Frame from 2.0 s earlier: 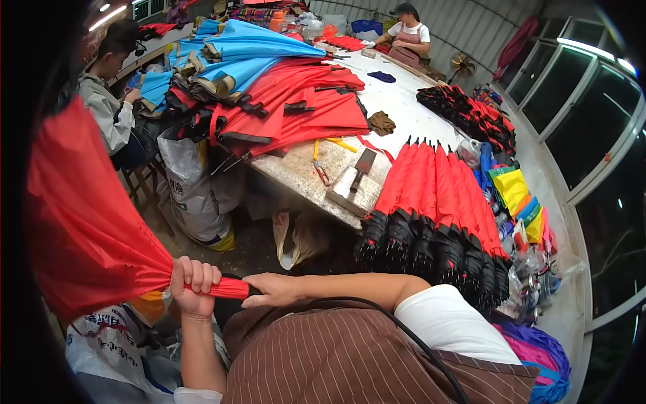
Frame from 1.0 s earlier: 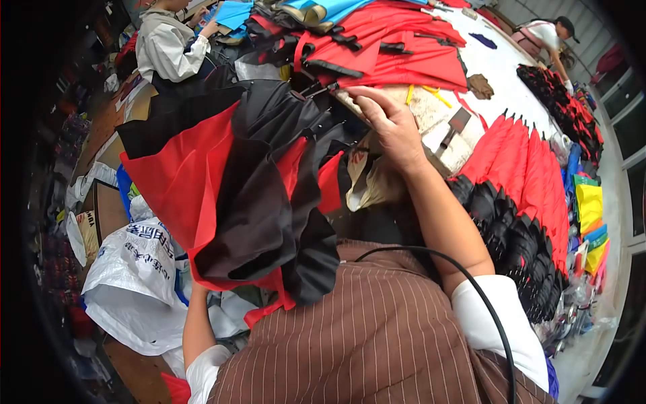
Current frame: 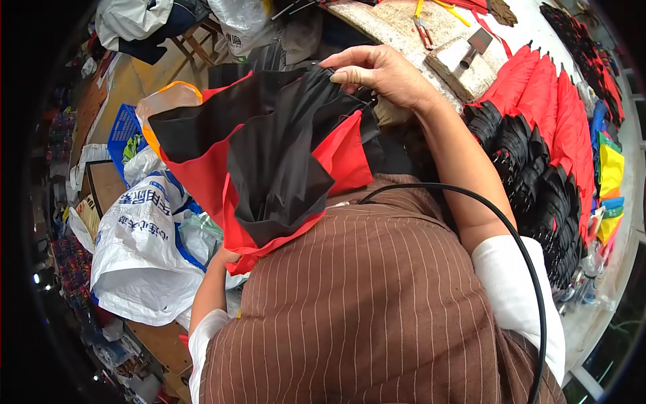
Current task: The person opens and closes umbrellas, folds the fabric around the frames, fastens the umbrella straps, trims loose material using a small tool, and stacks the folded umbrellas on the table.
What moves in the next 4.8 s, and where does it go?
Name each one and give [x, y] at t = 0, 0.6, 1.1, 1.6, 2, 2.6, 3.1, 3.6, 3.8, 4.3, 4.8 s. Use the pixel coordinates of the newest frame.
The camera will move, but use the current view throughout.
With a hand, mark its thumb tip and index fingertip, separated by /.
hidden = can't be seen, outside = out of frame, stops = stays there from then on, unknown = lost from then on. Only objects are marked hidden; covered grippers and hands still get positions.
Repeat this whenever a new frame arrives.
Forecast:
red and black umbrella: [268, 162] [276, 162] [254, 170] [264, 166] [262, 163] [263, 162] [265, 159] [266, 164] stops
small red-handled thread snips: [424, 33] [424, 33] [424, 33] [417, 26] [412, 22] [400, 17] [308, 73] [321, 78] [322, 89] [317, 87] [322, 95]
right hand: [334, 77]/[324, 71] [353, 123]/[350, 103] [313, 133]/[315, 122] [373, 7]/[372, 11] [407, 27]/[423, 23] [391, 31]/[394, 27] [303, 85]/[297, 76] [319, 92]/[322, 74] [320, 102]/[323, 78] [316, 100]/[322, 78] [324, 97]/[331, 84]

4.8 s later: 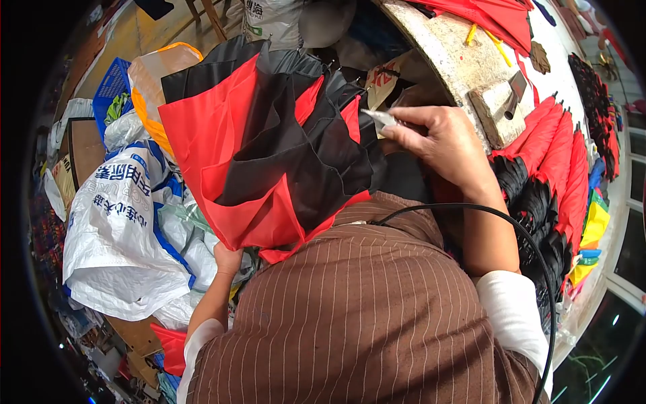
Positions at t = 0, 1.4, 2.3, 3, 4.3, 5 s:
red and black umbrella: [266, 160] [302, 189] [262, 159] [255, 150] [275, 144] [281, 145]
small red-handled thread snips: [384, 119] [497, 86] [497, 86] hidden [378, 96] [380, 99]
left hand: [243, 242]/[238, 239] [141, 194]/[130, 193] [148, 219]/[141, 222] [213, 245]/[205, 235] [218, 239]/[208, 240] [218, 239]/[209, 240]
right hand: [393, 127]/[399, 110] [410, 203]/[389, 181] [410, 157]/[402, 139] [434, 37]/[446, 39] [389, 102]/[390, 92] [380, 106]/[390, 102]

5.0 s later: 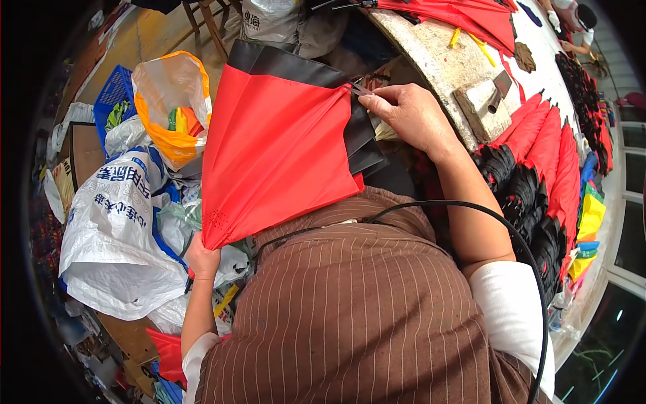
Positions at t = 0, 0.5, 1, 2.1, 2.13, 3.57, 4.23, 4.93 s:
red and black umbrella: [278, 146] [275, 151] [276, 149] [280, 147] [280, 147] [279, 128] [168, 134] [186, 163]
small red-handled thread snips: [363, 91] [335, 130] [407, 40] [374, 21] [374, 21] hidden [450, 67] [450, 67]
left hand: [215, 236]/[206, 238] [216, 236]/[208, 237] [219, 237]/[209, 237] [220, 235]/[211, 235] [220, 235]/[211, 235] [203, 223]/[195, 226] unknown
right hand: [365, 100]/[375, 98] [351, 143]/[350, 129] [412, 49]/[402, 53] [356, 35]/[362, 43] [356, 35]/[361, 42] [360, 43]/[353, 62] [271, 175]/[254, 167] [339, 236]/[319, 233]

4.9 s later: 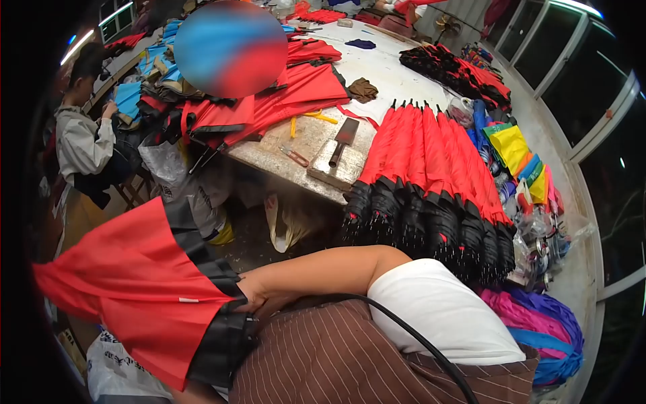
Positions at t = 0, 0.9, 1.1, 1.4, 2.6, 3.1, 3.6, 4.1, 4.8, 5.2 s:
red and black umbrella: [141, 288] [120, 301] [117, 285] [129, 261] [121, 283] [129, 276] [145, 310] [139, 285] [138, 295] [125, 301]
left hand: [89, 305]/[87, 279] [94, 309]/[98, 281] [113, 329]/[93, 290] [112, 278]/[116, 257] [119, 292]/[115, 270] [114, 275]/[116, 254] [133, 329]/[120, 292] [141, 283]/[141, 266] [147, 293]/[140, 274] [152, 294]/[140, 279]
right hand: [228, 310]/[205, 306] [215, 325]/[201, 314] [217, 306]/[198, 291] [204, 253]/[191, 234] [211, 265]/[186, 237] [209, 286]/[194, 256] [250, 336]/[226, 321] [234, 278]/[219, 257] [241, 297]/[216, 275] [217, 264]/[205, 253]

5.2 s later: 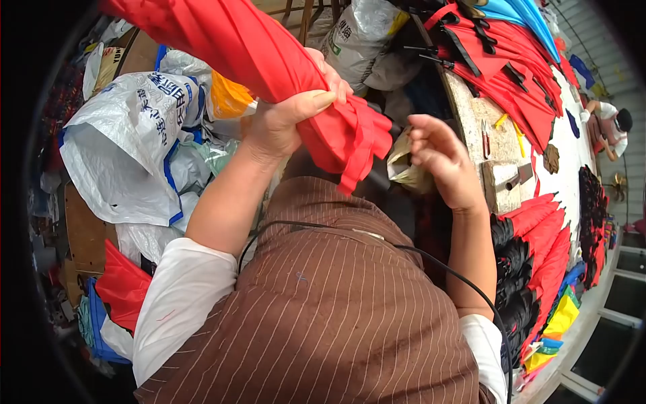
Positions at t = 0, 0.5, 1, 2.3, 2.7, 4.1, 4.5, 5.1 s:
red and black umbrella: [268, 66] [332, 107] [313, 77] [325, 140] [325, 143] [326, 145] [324, 145] [342, 143]
left hand: [326, 102]/[326, 71] [335, 81]/[348, 79] [355, 104]/[362, 105] [335, 130]/[351, 137] [333, 131]/[355, 139] [327, 130]/[349, 136] [327, 130]/[347, 136] [340, 109]/[354, 122]
right hand: [411, 159]/[401, 132] [346, 167]/[338, 163] [400, 116]/[398, 110] [320, 212]/[314, 201] [320, 215]/[314, 205] [317, 212]/[314, 202] [319, 212]/[315, 202] [345, 201]/[344, 190]

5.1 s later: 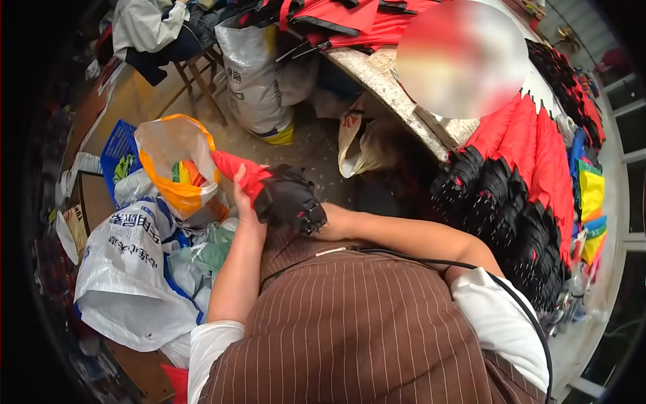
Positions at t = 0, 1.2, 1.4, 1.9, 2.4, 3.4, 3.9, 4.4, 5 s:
red and black umbrella: [264, 189] [261, 153] [250, 140] [229, 120] [205, 157] [218, 169] [215, 175] [234, 187] [529, 119]
cleaver with dark handle: [458, 97] [458, 97] [458, 97] [460, 89] outside [336, 82] [419, 74] [425, 80] [425, 80]
left hand: [244, 164]/[262, 165] [266, 138]/[260, 126] [258, 127]/[253, 118] [245, 113]/[235, 114] [211, 146]/[204, 149] [229, 154]/[220, 157] [218, 157]/[213, 161] [305, 225]/[305, 214] [327, 191]/[337, 169]
right hand: [299, 234]/[295, 225] [342, 111]/[343, 97] [435, 88]/[444, 82] [460, 91]/[459, 86] outside [345, 125]/[355, 99] [399, 85]/[415, 82] [208, 156]/[203, 153] [523, 88]/[534, 70]

